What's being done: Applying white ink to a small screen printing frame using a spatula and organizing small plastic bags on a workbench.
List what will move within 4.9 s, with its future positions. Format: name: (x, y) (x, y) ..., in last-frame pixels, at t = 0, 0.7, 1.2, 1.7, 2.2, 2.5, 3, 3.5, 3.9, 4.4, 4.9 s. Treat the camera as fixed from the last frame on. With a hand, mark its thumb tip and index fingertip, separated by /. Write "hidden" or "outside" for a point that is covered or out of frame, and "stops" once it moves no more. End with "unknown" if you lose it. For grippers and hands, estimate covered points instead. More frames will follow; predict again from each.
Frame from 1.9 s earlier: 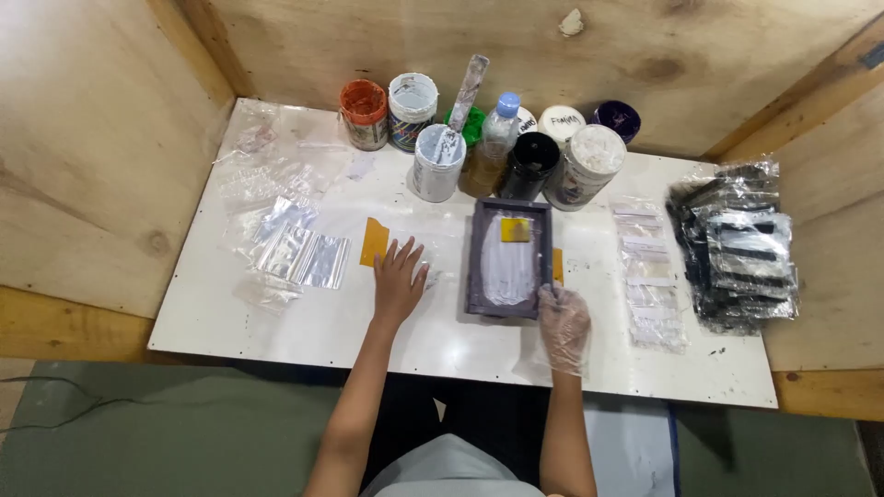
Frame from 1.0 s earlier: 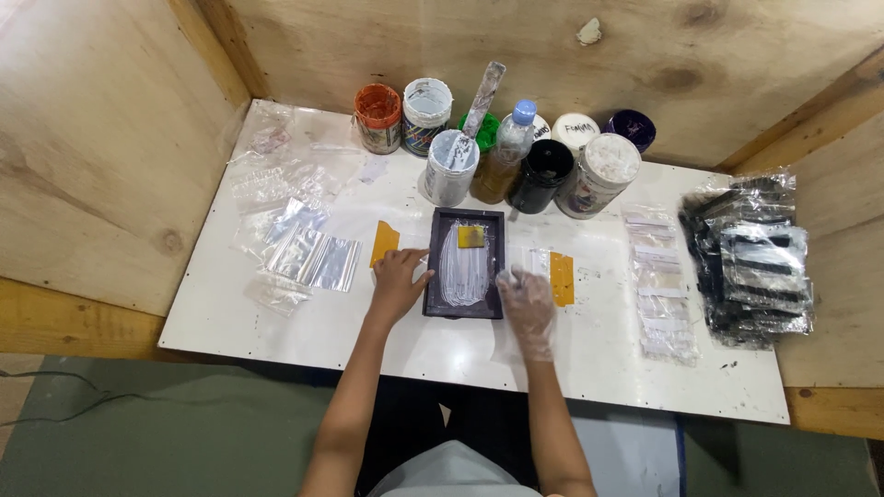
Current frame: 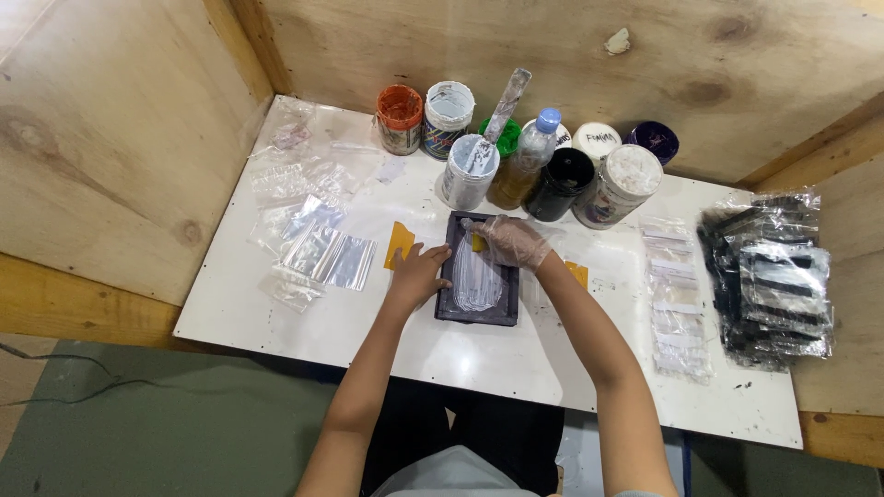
small yellow squeegee: (479, 242) (483, 221) (480, 220) (478, 222) (477, 233) (474, 263) (476, 236) (472, 253) (471, 292) (476, 233) (476, 291)
right hand: (480, 256)/(471, 232) (483, 225)/(477, 211) (472, 221)/(470, 216) (468, 232)/(467, 219) (489, 240)/(484, 237) (482, 275)/(472, 279) (475, 241)/(478, 242) (475, 259)/(470, 258) (481, 297)/(471, 291) (480, 242)/(479, 231) (485, 292)/(478, 291)

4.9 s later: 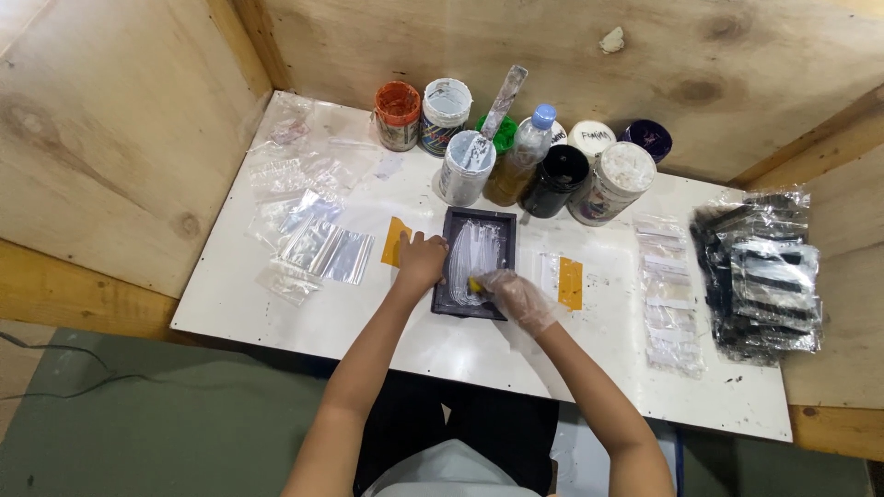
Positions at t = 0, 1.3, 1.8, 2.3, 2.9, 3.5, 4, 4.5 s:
small yellow squeegee: (475, 284) (488, 235) (485, 284) (484, 270) (488, 229) (474, 277) (480, 247) (482, 214)
right hand: (485, 285)/(477, 285) (488, 245)/(487, 245) (484, 301)/(476, 289) (474, 281)/(467, 271) (484, 233)/(484, 241) (472, 297)/(474, 286) (477, 257)/(473, 249) (484, 213)/(485, 206)

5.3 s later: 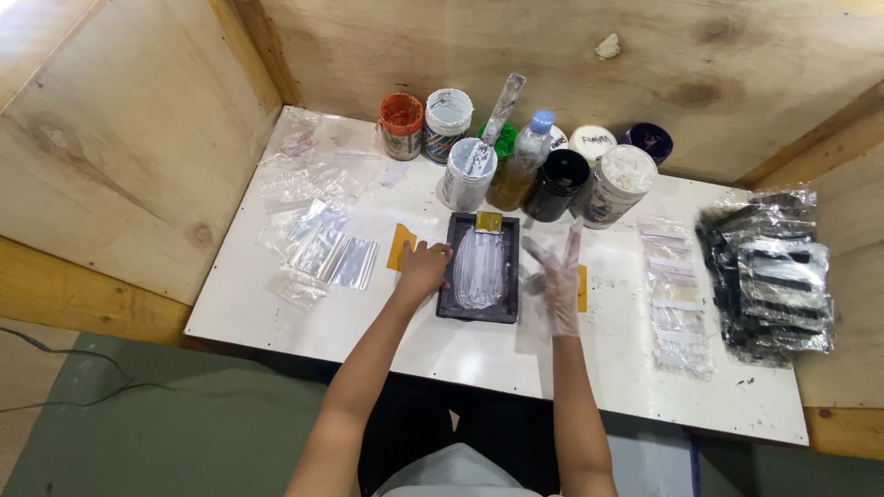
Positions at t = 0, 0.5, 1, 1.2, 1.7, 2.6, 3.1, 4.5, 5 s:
dark screen printing frame: (479, 266) (482, 266) (482, 265) (483, 264) (514, 259) (465, 262) (441, 257) stops
small yellow squeegee: (488, 222) (488, 222) (488, 222) (488, 222) (488, 222) (488, 222) (488, 222) (421, 214) (428, 229)
left hand: (447, 286)/(449, 256) (440, 273)/(435, 245) (437, 273)/(439, 252) (438, 273)/(439, 253) (437, 272)/(440, 253) (417, 258)/(416, 253) (410, 253)/(408, 246) (397, 254)/(406, 248) (396, 250)/(406, 243)
right hand: (535, 249)/(578, 220) (515, 286)/(572, 263) (503, 292)/(523, 298) (505, 294)/(522, 299) (530, 292)/(536, 295) (487, 289)/(501, 291) (465, 280)/(475, 288) (456, 207)/(460, 210) (434, 241)/(441, 236)

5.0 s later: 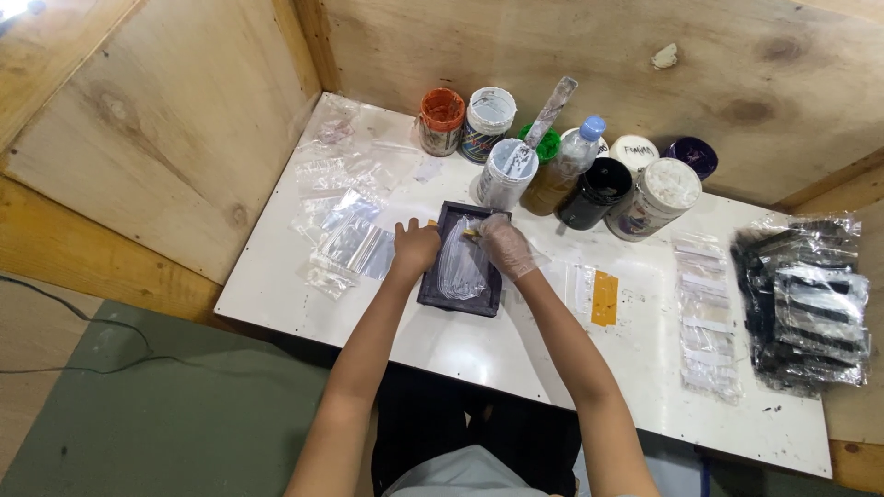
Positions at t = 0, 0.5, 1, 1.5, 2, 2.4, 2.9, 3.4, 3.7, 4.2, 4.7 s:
small yellow squeegee: (472, 233) (463, 268) (474, 227) (468, 263) (476, 235) (471, 261) (469, 240) (458, 275) (463, 260) (473, 249) (479, 242)
right hand: (459, 241)/(466, 238) (465, 281)/(469, 275) (475, 236)/(481, 236) (466, 269)/(473, 276) (463, 235)/(475, 242) (461, 265)/(473, 272) (451, 251)/(466, 250) (464, 290)/(465, 277) (456, 275)/(467, 272) (463, 258)/(474, 267) (458, 270)/(464, 255)

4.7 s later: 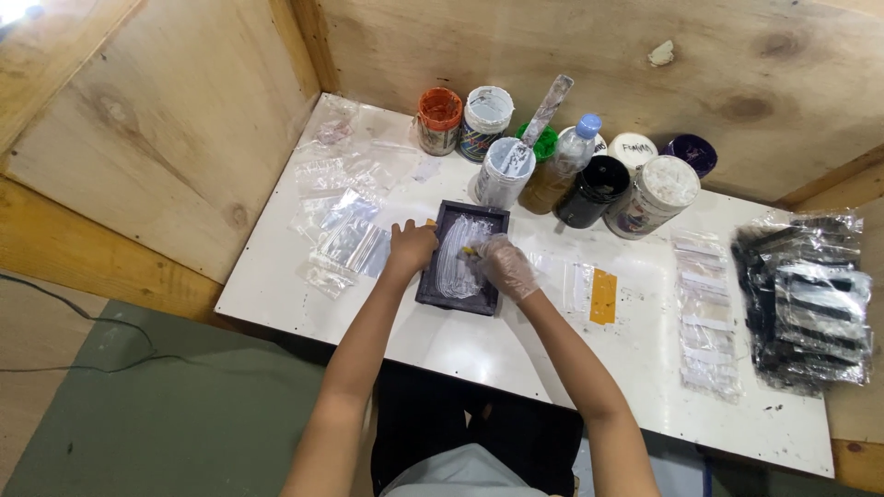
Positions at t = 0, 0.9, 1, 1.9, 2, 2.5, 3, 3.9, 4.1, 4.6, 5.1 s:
small yellow squeegee: (470, 250) (467, 221) (463, 228) (474, 225) (472, 230) (466, 283) (463, 265) (467, 288) (470, 290) (470, 267) (477, 239)
right hand: (456, 272)/(462, 258) (479, 223)/(480, 226) (473, 230)/(475, 232) (480, 228)/(483, 226) (477, 233)/(482, 234) (471, 285)/(468, 276) (463, 263)/(471, 270) (477, 280)/(480, 284) (474, 285)/(466, 287) (463, 253)/(468, 254) (466, 242)/(479, 247)

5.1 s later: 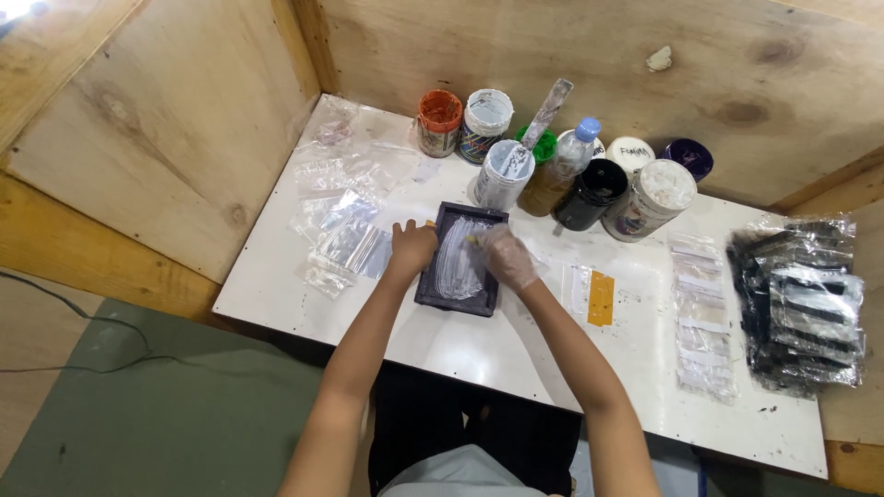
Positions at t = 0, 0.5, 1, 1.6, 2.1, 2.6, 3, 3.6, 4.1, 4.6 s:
small yellow squeegee: (474, 240) (452, 275) (470, 237) (470, 214) (478, 216) stops
left hand: (419, 252)/(431, 240) (421, 252)/(430, 242) (420, 254)/(430, 244) (423, 251)/(429, 240) (416, 258)/(427, 240) (414, 271)/(427, 252) (415, 271)/(423, 248) (438, 252)/(428, 238) (432, 250)/(423, 239) (431, 250)/(423, 240)
right hand: (462, 243)/(475, 249) (460, 275)/(466, 277) (463, 250)/(464, 245) (476, 211)/(485, 208) (502, 210)/(510, 202) (569, 268)/(570, 253) (701, 318)/(686, 275) (628, 281)/(699, 282) (587, 278)/(640, 256) (592, 273)/(623, 248)

